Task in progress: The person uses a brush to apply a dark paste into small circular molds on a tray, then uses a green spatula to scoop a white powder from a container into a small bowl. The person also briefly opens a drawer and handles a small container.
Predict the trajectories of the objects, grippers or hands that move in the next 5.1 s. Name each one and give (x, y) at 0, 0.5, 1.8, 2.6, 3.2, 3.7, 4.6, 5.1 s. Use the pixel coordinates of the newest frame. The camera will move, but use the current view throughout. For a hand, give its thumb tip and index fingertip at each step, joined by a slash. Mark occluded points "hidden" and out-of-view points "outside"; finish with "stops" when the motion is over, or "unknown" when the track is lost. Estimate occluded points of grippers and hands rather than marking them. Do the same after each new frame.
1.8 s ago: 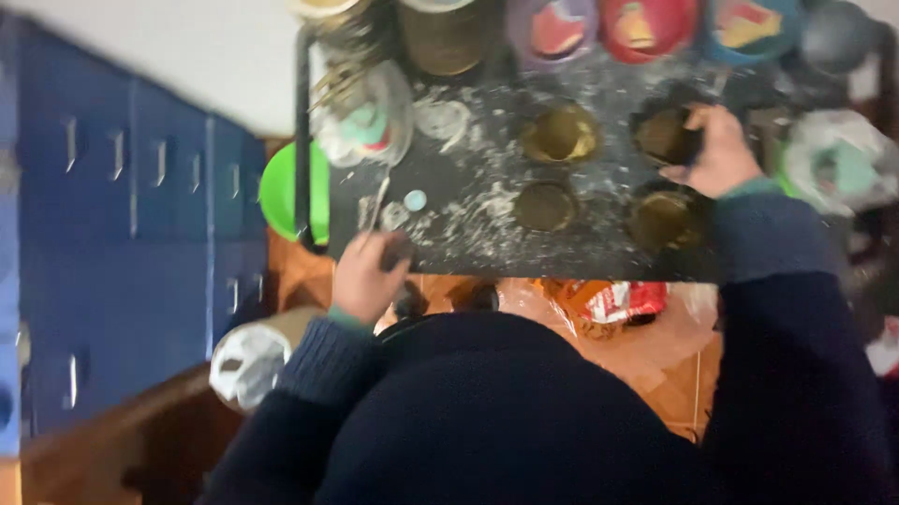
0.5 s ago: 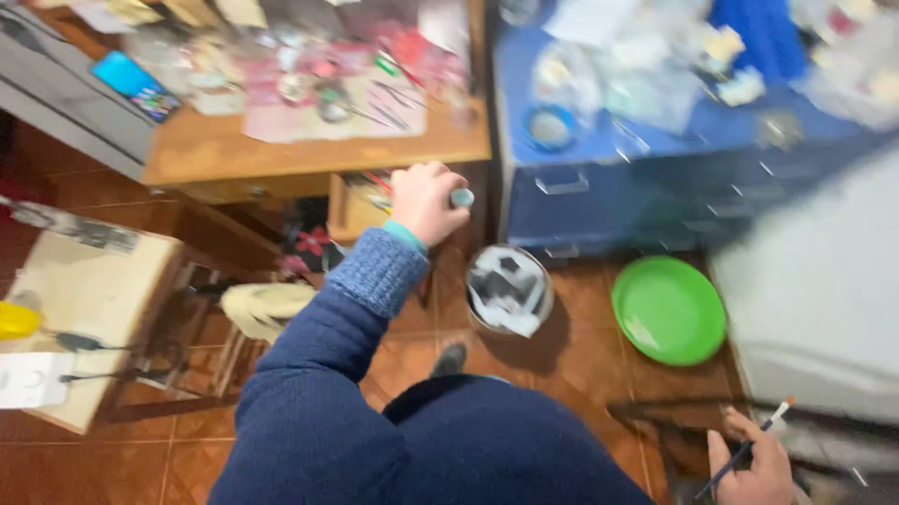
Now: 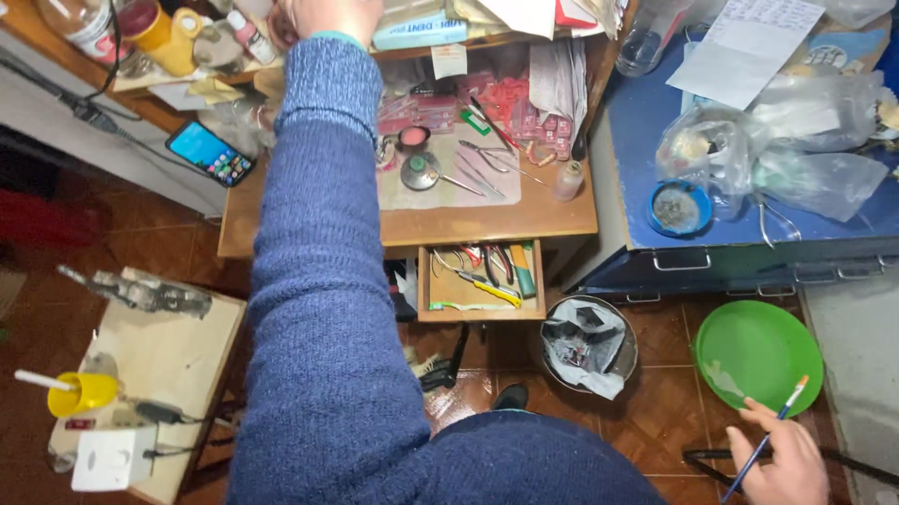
thin blue paintbrush: (766, 439) (651, 343) hidden hidden hidden hidden hidden hidden
right hand: (729, 432)/(747, 413) (643, 353)/(629, 330) outside outside outside outside outside outside

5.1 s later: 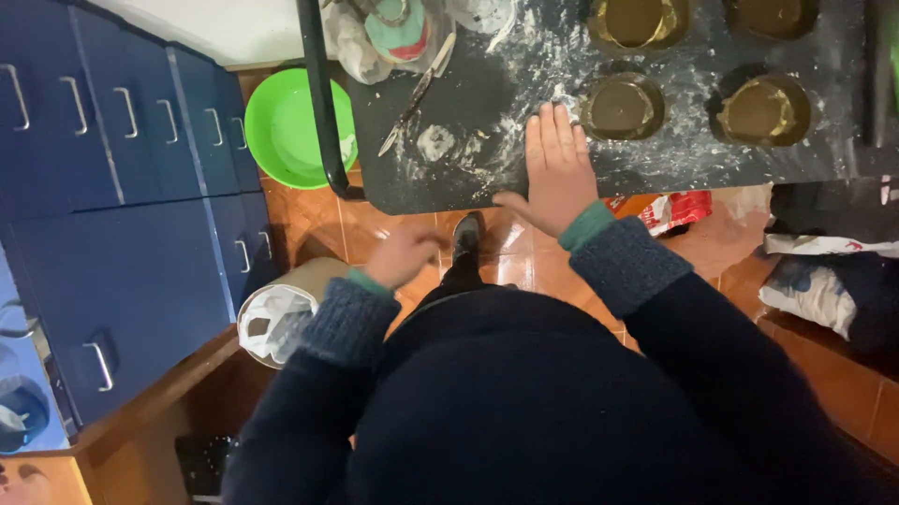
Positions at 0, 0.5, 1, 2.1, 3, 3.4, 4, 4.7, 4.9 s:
small metal hammer: (875, 70) (875, 70) (875, 70) (875, 70) hidden hidden (480, 251) (273, 437) (232, 484)
left hand: (435, 238)/(449, 233) (410, 210)/(450, 193) (480, 233)/(502, 249) (801, 304)/(810, 288) (440, 280)/(433, 282) (412, 354)/(397, 345) (397, 427)/(384, 425) outside (169, 504)/outside
right hand: (498, 202)/(535, 119) (430, 270)/(413, 194) (617, 267)/(611, 257) (824, 300)/(801, 276) (848, 106)/(895, 78) (856, 86)/(866, 76) (510, 292)/(520, 275) (296, 457)/(303, 435) (252, 501)/(261, 479)

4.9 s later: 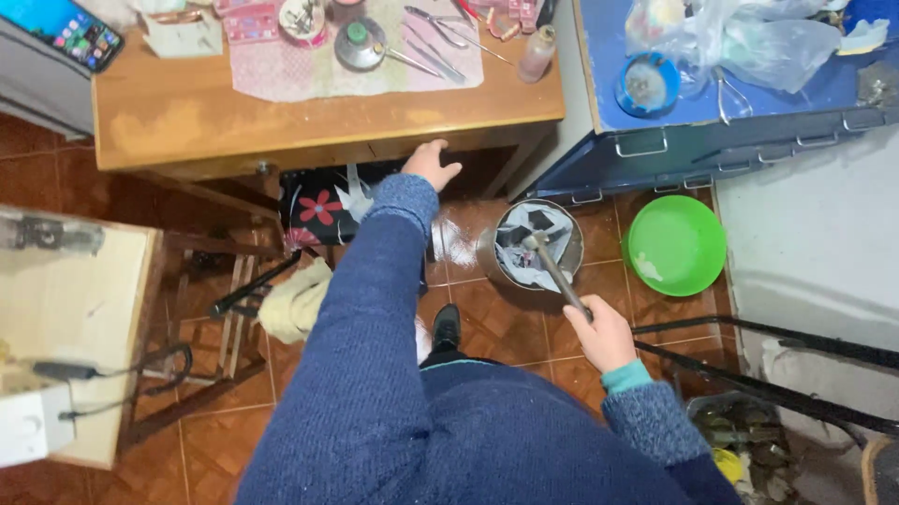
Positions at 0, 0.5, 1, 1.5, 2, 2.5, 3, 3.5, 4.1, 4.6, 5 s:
wooden tool drawer: (428, 144) (439, 177) (442, 183) (443, 133) stops
small metal hammer: (556, 274) (453, 175) (432, 168) hidden hidden hidden hidden hidden hidden hidden hidden
left hand: (458, 168)/(443, 138) (465, 245)/(453, 231) (466, 253)/(458, 233) (475, 206)/(478, 175) (572, 285)/(569, 235) (737, 461)/(750, 434) outside outside outside outside outside
right hand: (568, 310)/(576, 311) (471, 204)/(487, 202) (440, 181)/(454, 165) (612, 368)/(622, 371) outside outside outside outside outside outside outside

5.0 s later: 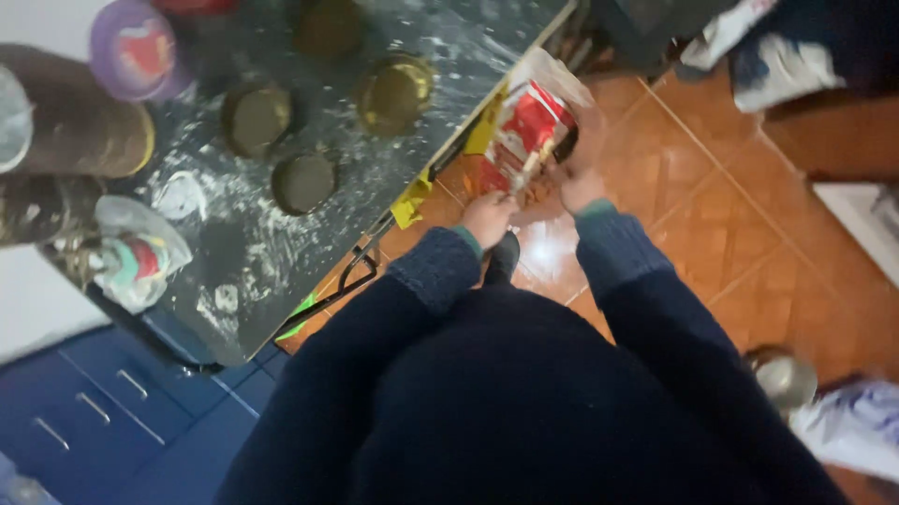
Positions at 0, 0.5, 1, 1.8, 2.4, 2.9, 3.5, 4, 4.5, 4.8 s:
metal plaster knife: (527, 173) (512, 62) outside (457, 2) stops
green plastic spatula: outside outside outside outside outside (628, 84) (515, 165) (278, 263) (389, 121) (364, 63)
gray rubber mixing bowl: outside outside outside outside outside (535, 89) (440, 211) (227, 276) (197, 265) (197, 265)
left hand: (510, 200)/(509, 207) (500, 234)/(500, 217) (396, 295)/(390, 279) (351, 280)/(350, 257) (293, 288)/(295, 264) (390, 278)/(395, 259) (394, 328)/(393, 302) (299, 370)/(297, 343) (229, 318)/(223, 292) (310, 226)/(265, 149)
right hand: (547, 170)/(551, 169) (521, 87)/(535, 92) (454, 48)/(431, 19) outside outside (595, 119)/(592, 116) (498, 200)/(493, 208) (278, 284)/(276, 269) (369, 161)/(402, 128) (378, 135)/(384, 63)

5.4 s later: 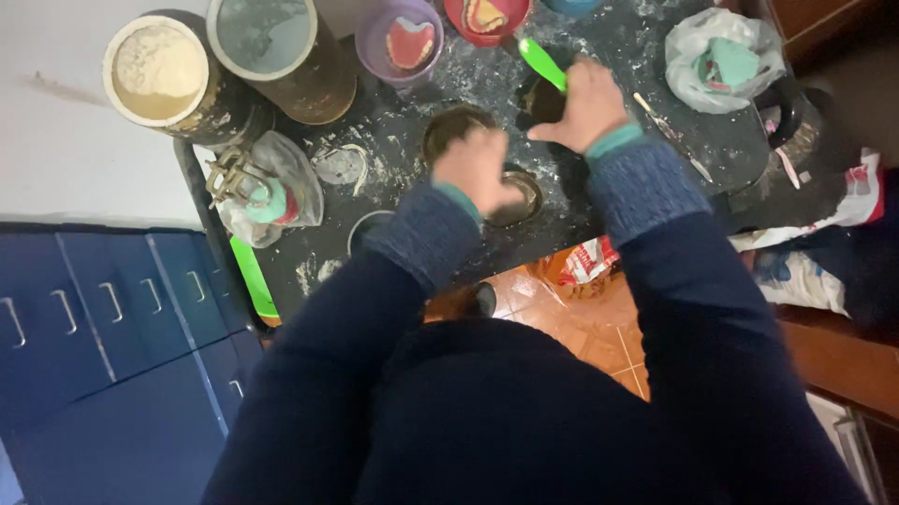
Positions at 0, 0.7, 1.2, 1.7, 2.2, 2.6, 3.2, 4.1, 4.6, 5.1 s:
green plastic spatula: (542, 65) (566, 60) (544, 94) (546, 102) (599, 94) (460, 215) (478, 211) (554, 265) (487, 223) (323, 289)
gray rubber mixing bowl: (369, 233) (369, 233) (369, 233) (369, 233) (369, 233) (369, 233) (423, 235) (407, 241) stops
tall canister of cream powder: (178, 84) (178, 84) (178, 84) (178, 84) (178, 84) (178, 84) (178, 84) (130, 63) (187, 261) (303, 295)
bright brass flask mold: (457, 136) (490, 124) (500, 121) stops
dark brass flask mold: (545, 98) (569, 97) (590, 89) stops
left hand: (510, 200)/(493, 141) (483, 167)/(466, 115) (488, 164)/(473, 120) (490, 164)/(473, 124) (480, 158)/(485, 99) (344, 232)/(334, 210) (402, 230)/(407, 209) (133, 120)/(95, 110) (151, 336)/(89, 310) (293, 364)/(257, 343)
right hand: (535, 135)/(573, 62) (553, 130)/(592, 59) (535, 148)/(557, 120) (530, 155)/(548, 130) (570, 138)/(583, 125) (457, 234)/(465, 223) (464, 240)/(469, 221) (539, 306)/(549, 284) (502, 283)/(516, 260) (347, 308)/(333, 291)

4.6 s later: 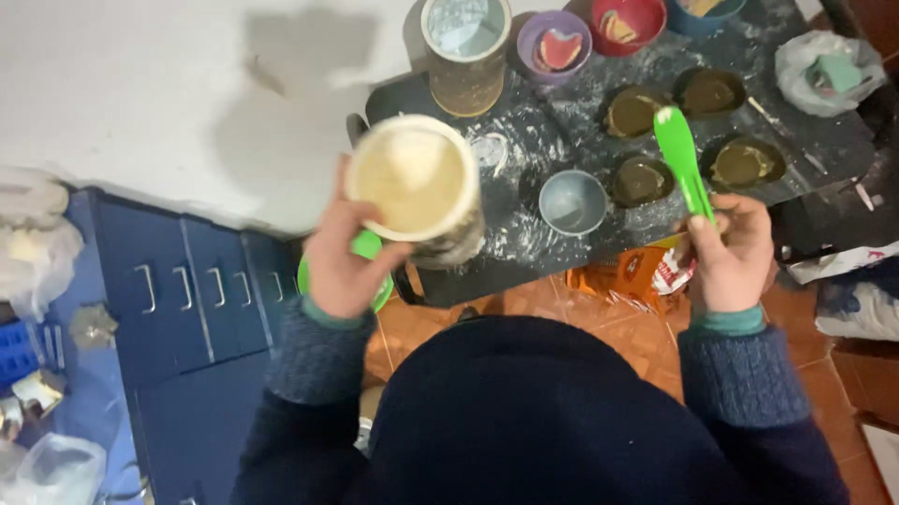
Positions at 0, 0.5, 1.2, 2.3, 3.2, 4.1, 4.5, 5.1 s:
green plastic spatula: (684, 164) (526, 222) (550, 234) (613, 198) (547, 241) (628, 189) (604, 207) (624, 194)
tall canister of cream powder: (419, 189) (491, 238) (507, 229) (509, 215) (515, 227) (505, 218) stops
left hand: (408, 238)/(370, 207) (491, 291)/(472, 263) (516, 280)/(500, 248) (522, 263)/(507, 234) (531, 278)/(518, 249) (520, 265)/(504, 238) (518, 268)/(502, 240) (515, 271)/(499, 244)
right hand: (695, 218)/(713, 194) (545, 240)/(537, 223) (566, 216)/(557, 224) (627, 202)/(628, 194) (552, 234)/(545, 233) (668, 173)/(654, 181) (608, 216)/(609, 202) (654, 195)/(647, 187)

